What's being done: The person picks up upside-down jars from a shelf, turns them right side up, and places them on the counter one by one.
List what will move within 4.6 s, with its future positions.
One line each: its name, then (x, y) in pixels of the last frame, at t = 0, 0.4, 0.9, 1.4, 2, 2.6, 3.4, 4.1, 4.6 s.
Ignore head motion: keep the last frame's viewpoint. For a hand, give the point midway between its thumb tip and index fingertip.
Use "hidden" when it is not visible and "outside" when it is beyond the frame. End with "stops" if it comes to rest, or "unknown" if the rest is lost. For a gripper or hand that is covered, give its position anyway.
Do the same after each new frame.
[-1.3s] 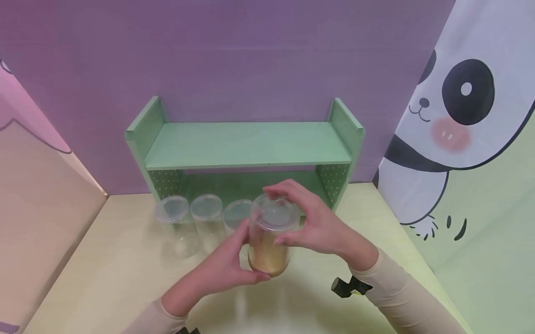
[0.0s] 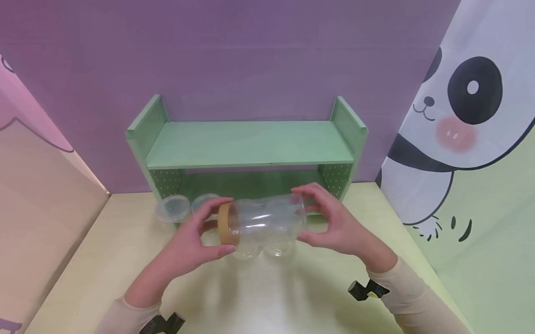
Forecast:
clear jar with orange lid: (262, 221) (260, 221) (255, 228) (264, 233) (266, 233) (272, 229) (281, 223) (317, 206) (325, 205)
left hand: (228, 222) (221, 215) (236, 212) (257, 214) (256, 211) (147, 164) (141, 152) stops
right hand: (287, 212) (282, 222) (268, 236) (261, 235) (260, 236) (267, 234) (275, 230) (307, 214) (317, 210)

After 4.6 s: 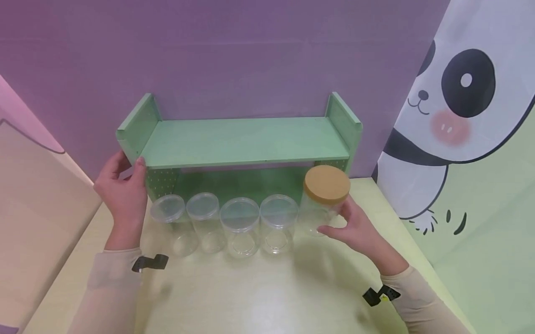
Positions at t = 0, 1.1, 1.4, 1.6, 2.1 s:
clear jar with orange lid: (321, 202) (313, 218) stops
right hand: (313, 207) (305, 224) stops

